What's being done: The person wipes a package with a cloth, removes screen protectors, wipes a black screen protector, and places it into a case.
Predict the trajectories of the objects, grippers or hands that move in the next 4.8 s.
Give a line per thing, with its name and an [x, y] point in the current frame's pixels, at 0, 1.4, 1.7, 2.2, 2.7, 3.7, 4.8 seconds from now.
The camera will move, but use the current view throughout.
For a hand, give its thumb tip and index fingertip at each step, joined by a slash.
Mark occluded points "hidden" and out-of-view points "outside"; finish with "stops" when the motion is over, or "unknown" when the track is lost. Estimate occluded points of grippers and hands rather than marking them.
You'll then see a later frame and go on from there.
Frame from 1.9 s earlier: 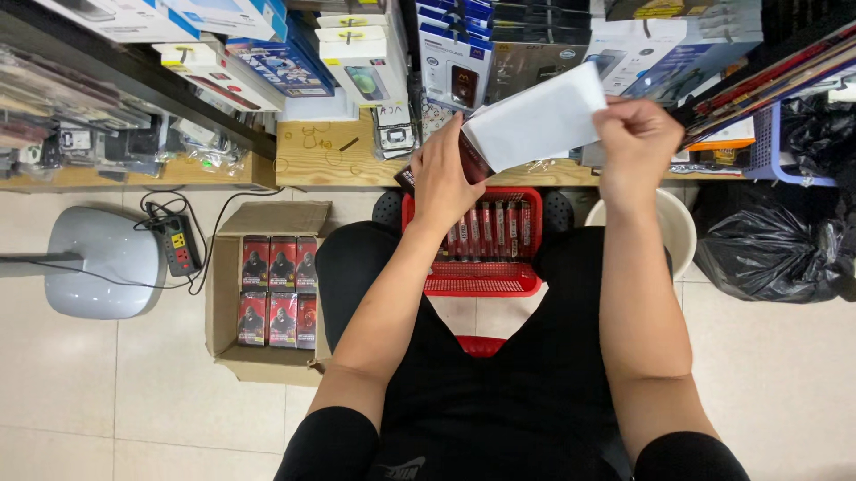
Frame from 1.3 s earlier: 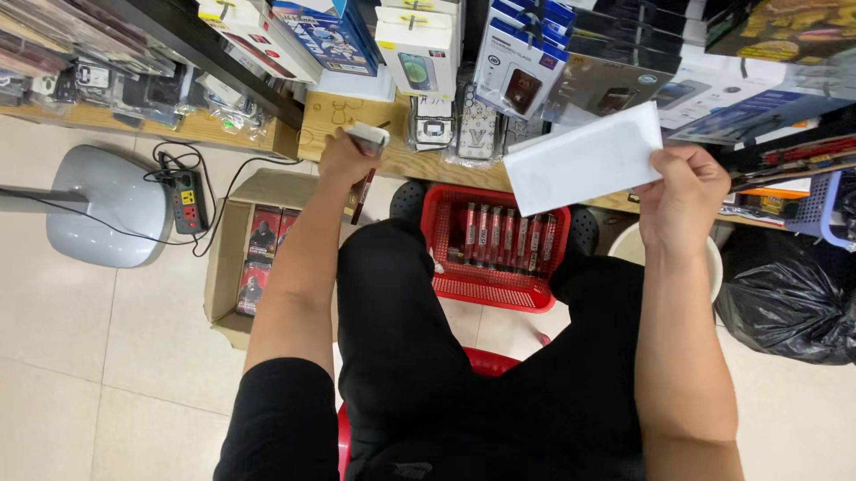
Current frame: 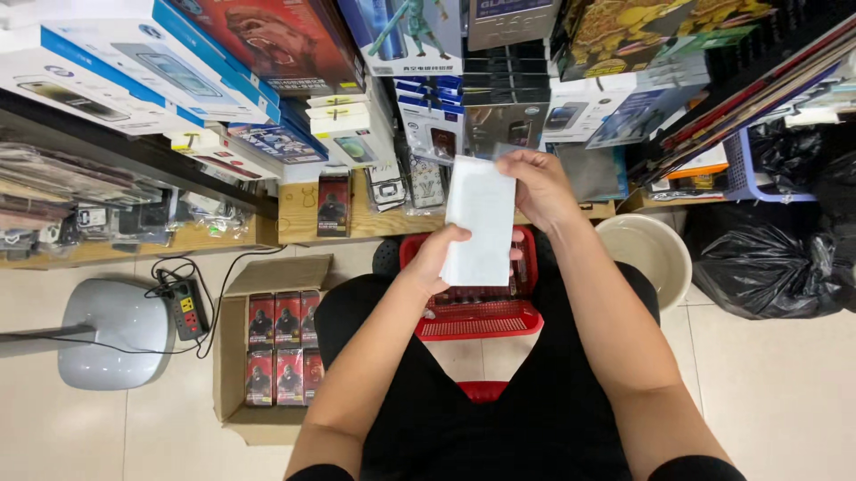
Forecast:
stack of white sleeves: [480, 220] [462, 185] [464, 182] [463, 185] [469, 190] [452, 178] [437, 181]
left hand: [474, 237]/[508, 220] [433, 192]/[434, 193] [440, 188]/[445, 187] [444, 190]/[444, 180] [463, 200]/[462, 192] [446, 190]/[445, 170] [434, 179]/[429, 168]
right hand: [498, 166]/[499, 165] [490, 175]/[494, 169] [492, 175]/[496, 169] [483, 181]/[487, 174] [477, 194]/[480, 186] [488, 185]/[468, 181] [489, 190]/[483, 193]

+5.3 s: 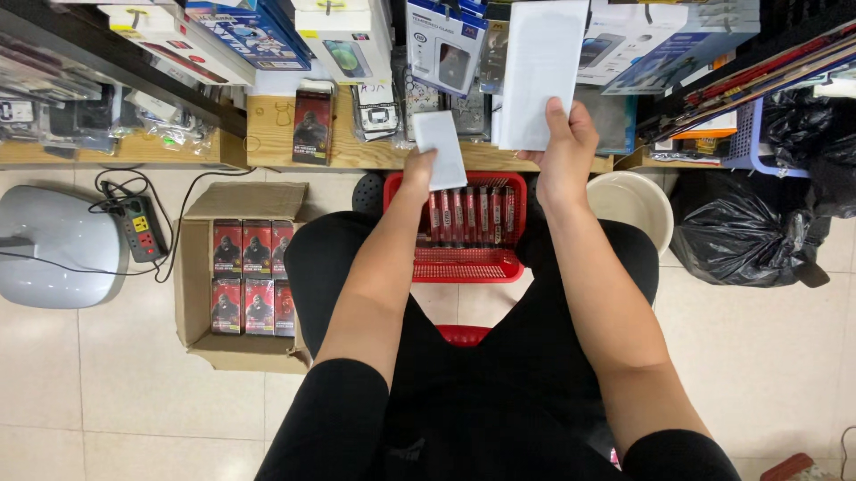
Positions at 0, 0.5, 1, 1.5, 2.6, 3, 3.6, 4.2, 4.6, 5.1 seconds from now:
stack of white sleeves: [439, 148] [422, 133] [424, 122] [422, 120] hidden hidden hidden hidden [438, 126] [438, 126]
single white sleeve: [542, 75] [517, 80] [513, 85] [508, 80] [452, 144] [439, 143] [438, 146] [445, 144] [496, 192] [510, 206]
black glass screen protector: hidden hidden hidden hidden hidden hidden hidden hidden [537, 127] [558, 141]
left hand: [444, 150]/[434, 148] [425, 132]/[410, 149] [422, 121]/[406, 136] [422, 136]/[403, 149] [412, 108]/[484, 121] [385, 104]/[473, 111] [396, 109]/[476, 108] [411, 118]/[483, 127] [487, 161]/[532, 170] [504, 171]/[550, 193]
right hand: [557, 102]/[549, 108] [537, 103]/[528, 113] [532, 107]/[522, 116] [527, 104]/[514, 110] [463, 194]/[453, 186] [453, 206]/[447, 201] [451, 211]/[448, 201] [452, 206]/[453, 178] [558, 126]/[547, 124] [569, 122]/[571, 131]

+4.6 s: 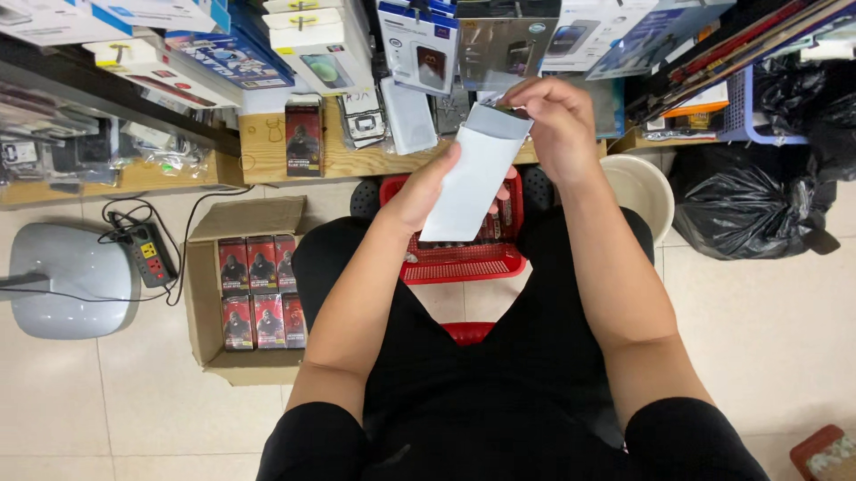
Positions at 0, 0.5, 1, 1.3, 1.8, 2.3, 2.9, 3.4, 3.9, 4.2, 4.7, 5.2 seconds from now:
single white sleeve: [472, 176] [489, 189] [487, 207] [480, 202] [481, 200] [486, 202] [490, 214] [492, 205] [482, 207] [485, 210] stops
black glass screen protector: [506, 107] [528, 119] [512, 151] [507, 147] [506, 144] [515, 125] [543, 125] [536, 97] [518, 106] [526, 109] [524, 119] [536, 108]
left hand: [458, 146]/[508, 151] [477, 154]/[528, 172] [476, 156]/[530, 174] [469, 152]/[523, 167] [471, 154]/[524, 168] [469, 153]/[524, 166] [492, 189]/[536, 186] [485, 175]/[534, 170] [477, 176]/[527, 168] [483, 181]/[530, 177] [481, 176]/[529, 178] [484, 174]/[526, 168]
right hand: [526, 103]/[515, 102] [538, 99]/[540, 108] [519, 104]/[504, 110] [514, 136]/[513, 141] [510, 135]/[513, 139] [538, 98]/[498, 89] [566, 89]/[538, 72] [567, 44]/[532, 35] [550, 57]/[503, 63] [563, 58]/[518, 60] [564, 63]/[509, 70] [584, 50]/[530, 54]

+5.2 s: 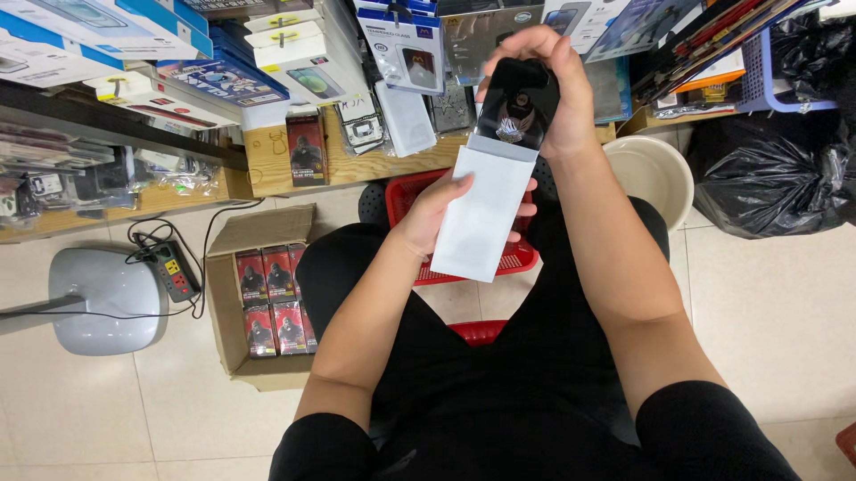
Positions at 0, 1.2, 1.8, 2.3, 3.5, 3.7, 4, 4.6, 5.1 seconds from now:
single white sleeve: [481, 212] [466, 236] [452, 242] [431, 227] [426, 226] [427, 227] [407, 219] [423, 225] [433, 224]
black glass screen protector: [518, 107] [480, 154] [458, 167] [430, 151] [433, 154] [437, 155] [410, 137] [424, 150] [436, 152]
left hand: [471, 178]/[518, 166] [450, 154]/[502, 161] [427, 146]/[488, 148] [398, 141]/[448, 125] [401, 131]/[448, 127] [401, 131]/[461, 133] [373, 119]/[427, 110] [395, 127]/[448, 115] [409, 132]/[435, 110]
right hand: [560, 43]/[507, 51] [517, 52]/[466, 79] [498, 81]/[449, 78] [457, 162]/[433, 90] [451, 175]/[418, 109] [467, 147]/[446, 72] [423, 220]/[394, 160] [435, 189]/[401, 127] [429, 182]/[413, 104]

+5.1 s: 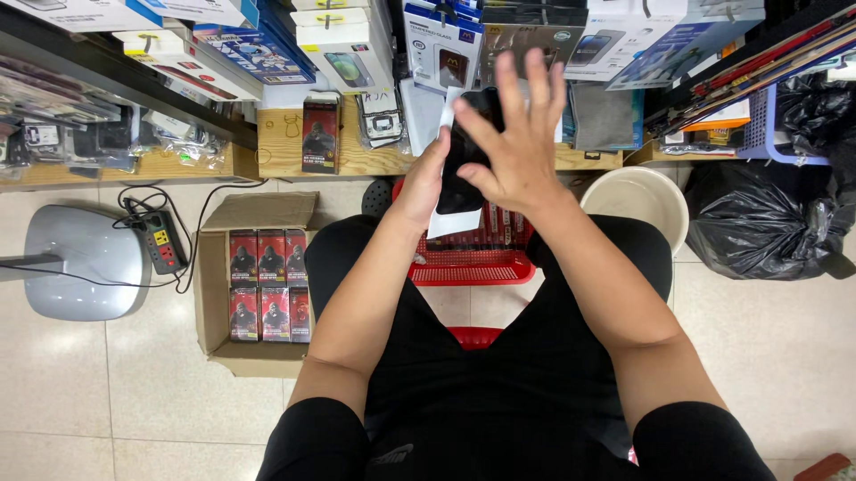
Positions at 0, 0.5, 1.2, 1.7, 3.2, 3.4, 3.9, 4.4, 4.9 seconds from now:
single white sleeve: [453, 222] [451, 220] [448, 217] [444, 213] [417, 197] [414, 197] [394, 174] [408, 180] [405, 172]
black glass screen protector: [467, 152] [464, 147] [459, 144] [442, 134] [401, 113] [394, 113] [363, 102] [383, 106] [377, 110]
left hand: [446, 128]/[470, 112] [435, 124]/[473, 113] [429, 123]/[464, 113] [405, 109]/[446, 102] [364, 95]/[424, 83] [356, 95]/[411, 81] [321, 91]/[363, 48] [340, 96]/[389, 58] [334, 96]/[383, 66]
right hand: [462, 178]/[459, 100] [485, 146]/[478, 76] [495, 133]/[490, 69] [475, 158]/[473, 82] [433, 195]/[433, 123] [430, 188]/[433, 128] [422, 189]/[417, 145] [418, 215]/[400, 167] [433, 197]/[417, 146]

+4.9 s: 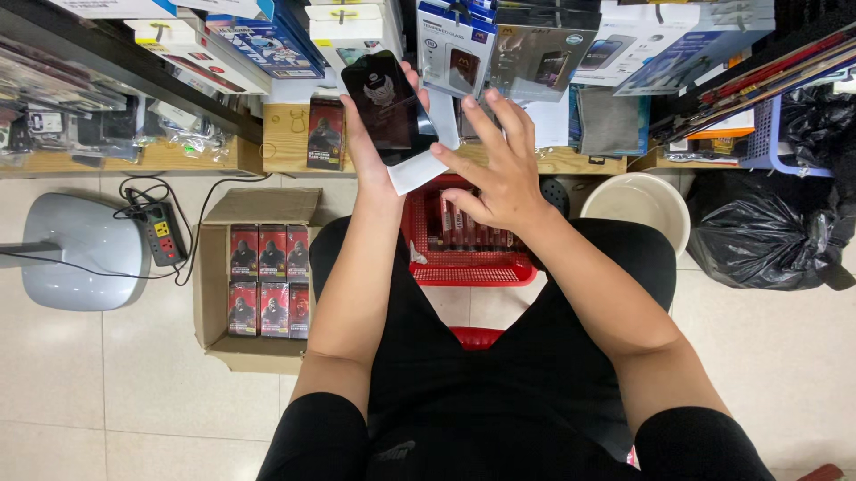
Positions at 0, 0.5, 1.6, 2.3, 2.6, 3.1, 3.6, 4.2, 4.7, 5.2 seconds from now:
single white sleeve: [415, 171] [426, 181] [476, 157] [440, 215] [456, 222] [460, 224] [470, 133] [446, 151] [462, 155] [463, 151]
black glass screen protector: [389, 108] [408, 111] hidden [456, 129] [476, 148] [479, 148] [497, 131] [555, 139] [544, 137] [529, 140]
left hand: [347, 93]/[397, 65] [365, 92]/[413, 72] [503, 174]/[496, 101] [416, 114]/[446, 111] [444, 130]/[468, 119] [448, 132]/[470, 118] [495, 148]/[475, 96] [428, 121]/[457, 100] [448, 125]/[494, 104] [442, 107]/[490, 101]
right hand: [445, 196]/[432, 146] [437, 223]/[415, 170] [533, 164]/[502, 99] [455, 213]/[429, 158] [518, 156]/[510, 83] [523, 145]/[516, 70] [509, 121]/[517, 60] [621, 93]/[545, 61] [607, 86]/[542, 68] [581, 89]/[537, 51]

